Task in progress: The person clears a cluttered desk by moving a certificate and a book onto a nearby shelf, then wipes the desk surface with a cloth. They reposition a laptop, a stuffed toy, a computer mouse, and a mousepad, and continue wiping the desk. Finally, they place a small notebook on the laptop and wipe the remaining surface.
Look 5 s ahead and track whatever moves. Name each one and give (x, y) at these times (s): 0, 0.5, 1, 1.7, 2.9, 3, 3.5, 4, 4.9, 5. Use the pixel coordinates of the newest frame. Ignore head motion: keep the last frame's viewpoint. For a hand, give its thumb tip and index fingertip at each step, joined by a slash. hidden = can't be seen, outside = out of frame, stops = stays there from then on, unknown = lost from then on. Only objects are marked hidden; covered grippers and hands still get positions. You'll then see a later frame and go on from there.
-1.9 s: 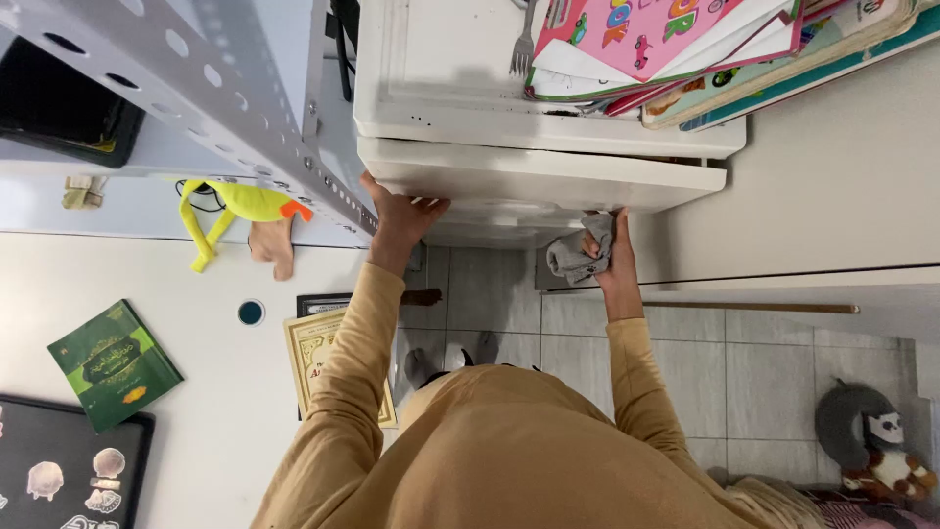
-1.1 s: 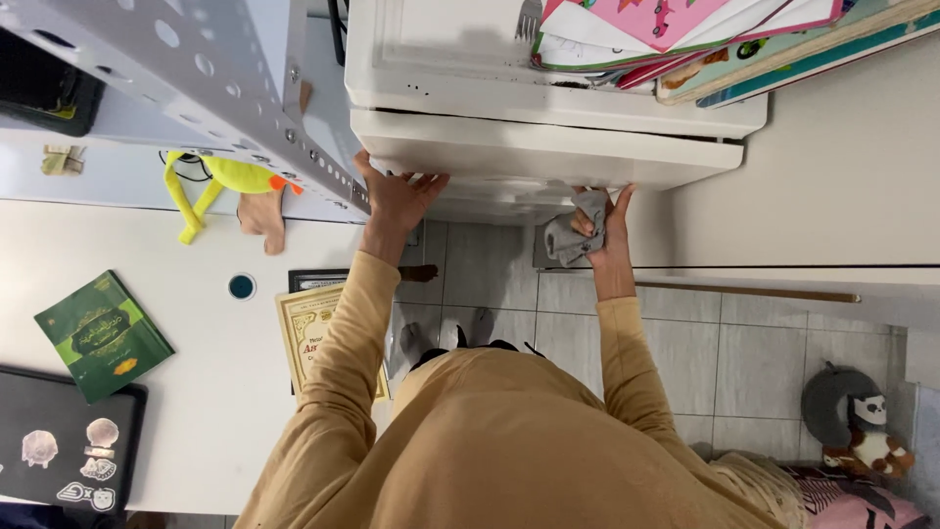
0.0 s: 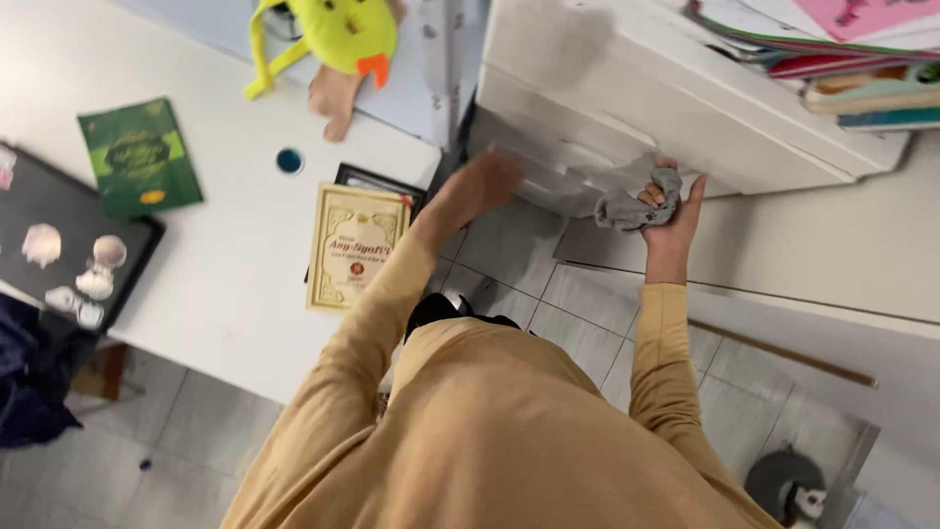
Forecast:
white plastic drawer: (661, 110) (783, 77) stops
grey wiping cloth: (634, 201) (428, 261) (384, 250) hidden (370, 252) (380, 262) hidden hidden outside outside
cream book with dark book beneath: (357, 247) (354, 231) (345, 243) (317, 206) (343, 177) (355, 181) (342, 227) (418, 197) outside outside
green book: (139, 157) (139, 157) (139, 157) (139, 157) (334, 225) (347, 224) (349, 234) (438, 224) outside outside
left hand: (491, 143)/(519, 157) (338, 249)/(305, 220) (328, 263)/(314, 233) (251, 207)/(265, 195) (339, 272)/(339, 266) (347, 269)/(348, 269) (309, 249)/(279, 198) (401, 229)/(404, 222) outside outside
right hand: (709, 171)/(669, 158) (395, 240)/(403, 233) (333, 249)/(369, 225) (326, 213)/(336, 204) (345, 212)/(364, 240) (347, 231)/(370, 239) (381, 240)/(374, 225) (440, 237)/(479, 262) outside outside

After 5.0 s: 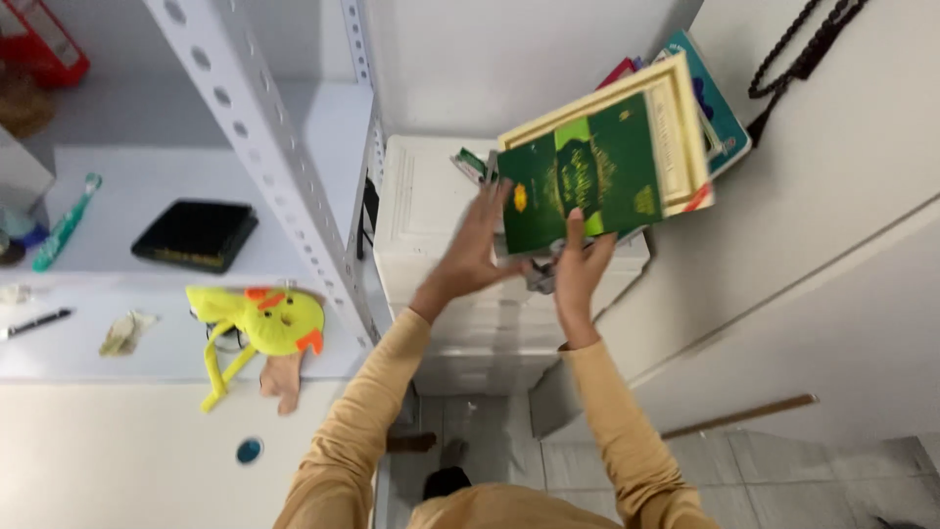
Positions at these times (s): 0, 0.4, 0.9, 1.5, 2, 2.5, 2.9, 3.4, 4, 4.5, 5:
grey wiping cloth: (542, 276) (586, 257) (637, 219) (684, 210) (711, 236) (571, 224) (544, 223) (417, 215) (367, 269) (445, 445) outside
cream book with dark book beneath: (624, 140) (608, 134) (636, 78) (696, 46) (706, 65) (678, 86) (678, 86) (678, 86) (678, 86) hidden hidden
green book: (579, 176) (563, 168) (592, 116) (652, 94) (659, 109) (626, 148) (626, 148) (626, 148) (626, 148) (626, 148) hidden
metal fork: (489, 169) (489, 169) (489, 169) (489, 169) (489, 169) (530, 169) (522, 174) (396, 220) (265, 206) hidden hidden
green and white sachet: (472, 165) (472, 165) (472, 165) (472, 165) (472, 165) (512, 173) (502, 168) (269, 288) (239, 269) (262, 322) hidden
left hand: (537, 274)/(510, 179) (541, 234)/(543, 167) (577, 182)/(574, 104) (705, 142)/(637, 74) (691, 137)/(658, 87) (511, 165)/(518, 154) (491, 157)/(500, 147) (271, 275)/(242, 246) (261, 309)/(234, 269) outside/(340, 525) outside
right hand: (573, 213)/(601, 203) (594, 210)/(597, 207) (626, 162)/(675, 130) (697, 151)/(730, 136) (708, 204)/(698, 216) (534, 176)/(550, 185) (516, 186)/(529, 187) (358, 175)/(365, 193) (282, 210)/(289, 203) (424, 393)/(420, 402) outside

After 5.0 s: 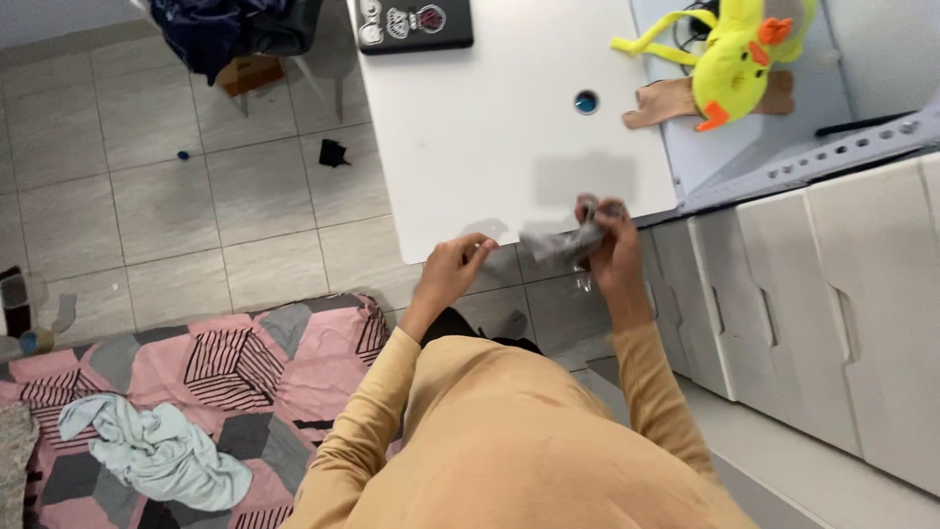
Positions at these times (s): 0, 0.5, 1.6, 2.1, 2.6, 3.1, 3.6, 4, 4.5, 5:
grey wiping cloth: (570, 240) (529, 185) outside (449, 92) outside (410, 56) outside (416, 128) (399, 47) (454, 109)
left hand: (494, 245)/(495, 248) (304, 181)/(319, 174) outside outside outside outside outside outside outside (387, 23)/outside
right hand: (595, 215)/(603, 207) (477, 184)/(516, 164) (377, 8)/outside (419, 84)/(450, 73) outside (393, 4)/(412, 45) outside (414, 95)/(424, 122) (371, 20)/(397, 27) (441, 76)/(464, 95)

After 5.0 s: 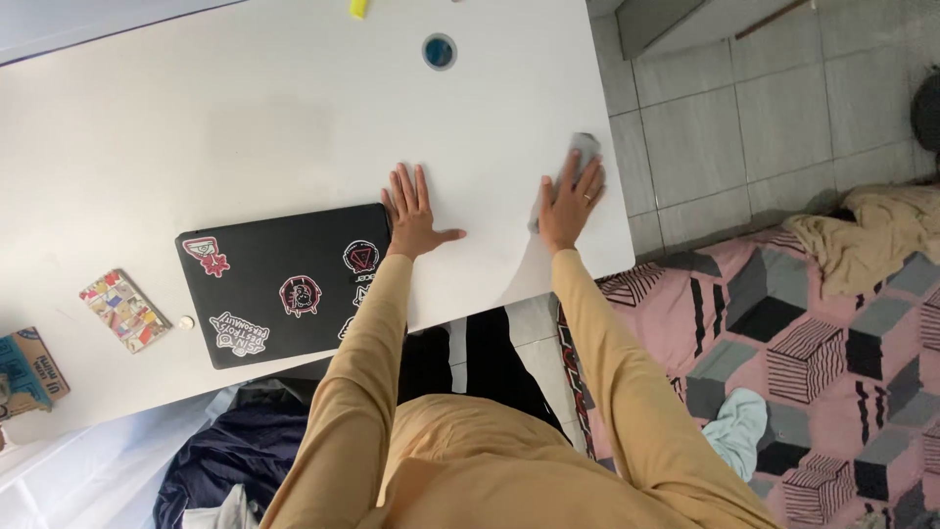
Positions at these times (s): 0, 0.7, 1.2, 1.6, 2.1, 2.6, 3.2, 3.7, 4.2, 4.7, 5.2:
grey wiping cloth: (573, 169) (501, 197) stops
left hand: (466, 237)/(417, 168) (470, 217)/(402, 153) (470, 210)/(399, 150) (473, 210)/(401, 154) (477, 204)/(403, 149) (468, 199)/(395, 141) (459, 46)/(377, 30) outside (469, 3)/outside (394, 85)/(328, 62) (396, 96)/(334, 64)
right hand: (544, 177)/(574, 151) outside outside outside outside outside outside outside outside outside outside

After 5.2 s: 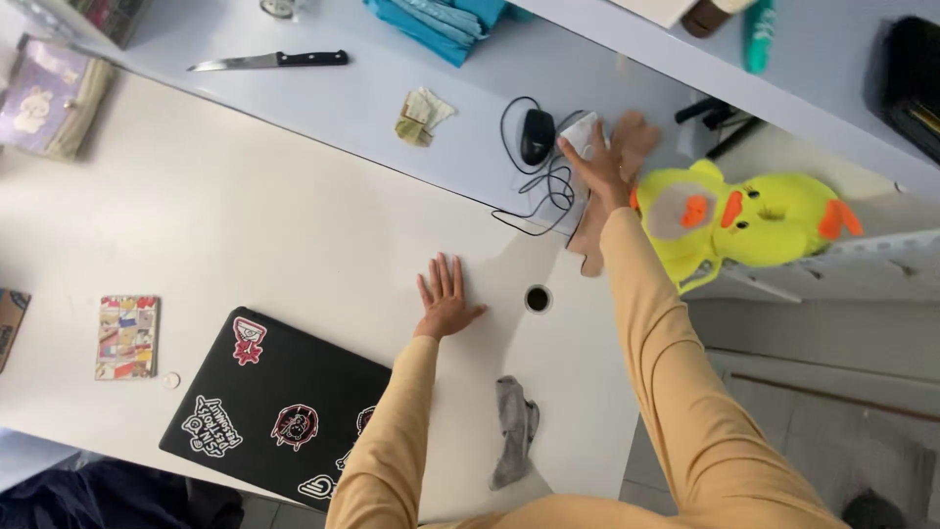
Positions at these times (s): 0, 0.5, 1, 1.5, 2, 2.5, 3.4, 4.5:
tan sock: (614, 184) (540, 209) (508, 303) (503, 336) (503, 336) (503, 336) (503, 336) (509, 348)
small grey sock: (541, 158) (496, 187) (508, 287) (528, 324) (528, 324) (528, 324) (528, 324) (533, 349)
black wired mouse: (538, 135) (449, 172) (452, 237) (459, 248) stops
white paper receipt: (580, 137) (497, 209) (526, 310) (562, 379) (548, 417) (427, 443) (19, 402) (7, 356)
white face mask: (557, 230) (533, 286) (506, 348) (548, 414) (558, 473) (511, 493) stops
left hand: (487, 308)/(457, 259) (488, 317)/(457, 262) (440, 314)/(442, 296) (470, 379)/(468, 331) (538, 394)/(548, 402) (397, 454)/(415, 423) outside (319, 398)/(328, 382)
right hand: (553, 137)/(599, 117) (493, 219)/(492, 204) (507, 311)/(516, 293) (566, 379)/(567, 358) (549, 500)/(550, 435) (446, 452)/(442, 440) (135, 483)/(125, 467) (506, 376)/(554, 347)

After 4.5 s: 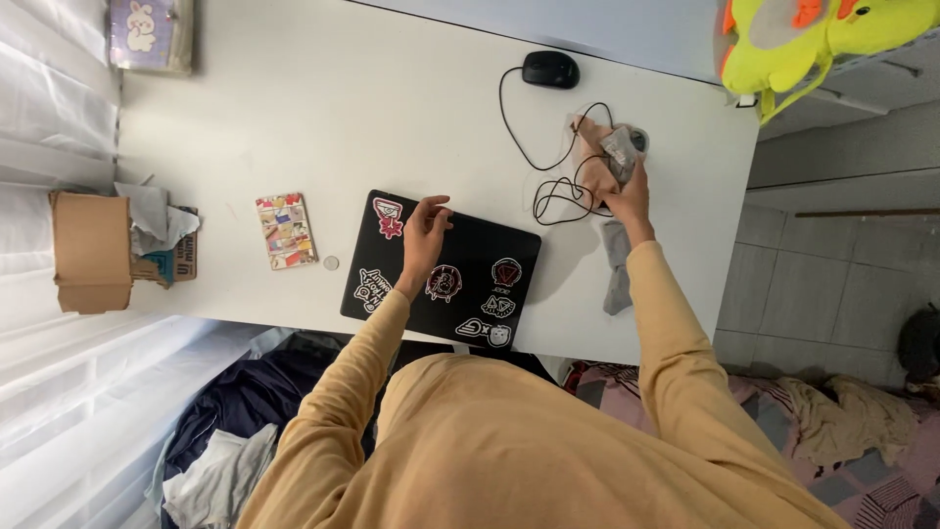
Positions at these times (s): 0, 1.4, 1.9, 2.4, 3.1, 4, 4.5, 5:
tan sock: (595, 159) (479, 178) (422, 221) (218, 484) outside stops
small grey sock: (621, 150) (612, 183) (379, 251) (181, 525) (203, 520) hidden hidden hidden
black wired mouse: (549, 69) (549, 69) (549, 69) (549, 69) (549, 69) (549, 69) (505, 58) (521, 169)
left hand: (444, 213)/(449, 198) (471, 195)/(470, 170) (408, 233)/(401, 224) (225, 497)/(192, 519) (211, 390)/(171, 390) (430, 254)/(428, 229) (400, 242)/(409, 237) (513, 211)/(492, 128)
right hand: (597, 183)/(640, 149) (618, 186)/(617, 172) (420, 270)/(405, 268) (302, 407)/(292, 401) (342, 308)/(330, 280) (537, 166)/(509, 124) (515, 162)/(497, 151) (578, 148)/(587, 136)

